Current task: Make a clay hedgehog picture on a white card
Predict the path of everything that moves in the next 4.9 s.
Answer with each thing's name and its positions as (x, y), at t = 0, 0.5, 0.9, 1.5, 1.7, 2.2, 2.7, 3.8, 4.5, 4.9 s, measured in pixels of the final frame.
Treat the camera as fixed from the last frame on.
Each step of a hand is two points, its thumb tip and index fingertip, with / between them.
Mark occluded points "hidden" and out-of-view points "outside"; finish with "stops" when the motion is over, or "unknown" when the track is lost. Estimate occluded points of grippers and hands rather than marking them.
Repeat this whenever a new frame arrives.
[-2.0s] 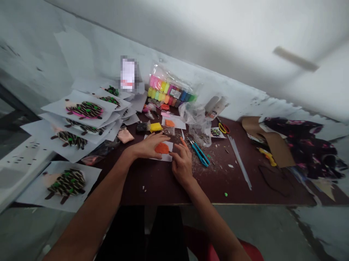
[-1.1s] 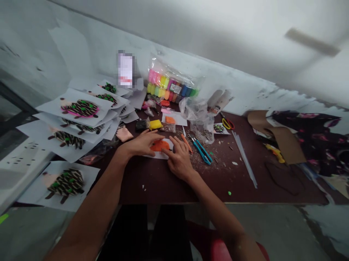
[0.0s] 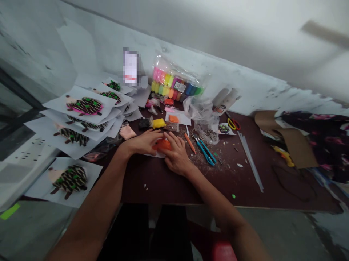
left hand: (156, 153)/(169, 137) (155, 153)/(169, 136) (156, 153)/(169, 137) (156, 153)/(168, 139) (158, 153)/(169, 139) (156, 152)/(168, 137) (156, 151)/(169, 137) (156, 148)/(171, 135) (151, 135)/(159, 132) (151, 135)/(159, 132)
right hand: (166, 156)/(157, 149) (172, 154)/(163, 149) (168, 156)/(160, 150) (166, 157)/(157, 150) (165, 157)/(155, 148) (175, 153)/(167, 150) (174, 154)/(166, 151) (166, 149)/(163, 141) (167, 153)/(162, 148) (163, 157)/(158, 150)

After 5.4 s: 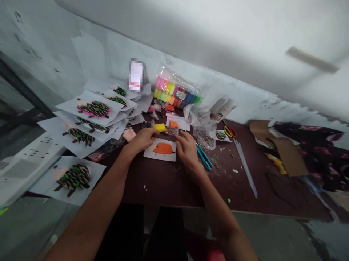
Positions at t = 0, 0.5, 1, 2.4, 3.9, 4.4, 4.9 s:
left hand: (153, 137)/(160, 136) (155, 134)/(161, 133) (159, 127)/(164, 125) (171, 129)/(169, 122) (172, 135)/(169, 135) (171, 137)/(171, 130) (169, 134)/(169, 131)
right hand: (177, 142)/(173, 138) (176, 132)/(174, 137) (182, 135)/(178, 135) (178, 130)/(177, 132) (175, 134)/(173, 135) (175, 136)/(174, 137) (174, 137)/(171, 137)

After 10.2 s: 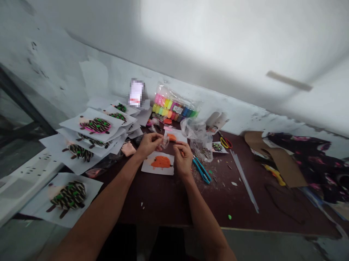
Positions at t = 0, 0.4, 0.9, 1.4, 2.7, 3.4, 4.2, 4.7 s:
small clear bag of brown clay: (163, 144) (158, 149) hidden hidden hidden hidden hidden hidden
small piece of brown clay: (173, 142) (173, 142) (168, 152) (170, 147) (170, 149) (157, 166) (154, 165) (154, 167)
left hand: (166, 140)/(165, 139) (167, 141)/(163, 144) (169, 151)/(168, 153) (171, 147)/(168, 152) (167, 151)/(171, 151) (154, 145)/(159, 145) (152, 152)/(158, 150) (151, 152)/(157, 151)
right hand: (175, 146)/(171, 147) (172, 148)/(171, 148) (167, 152)/(169, 154) (168, 149)/(171, 147) (171, 150)/(170, 150) (157, 165)/(155, 166) (156, 165)/(153, 166) (163, 168)/(152, 165)

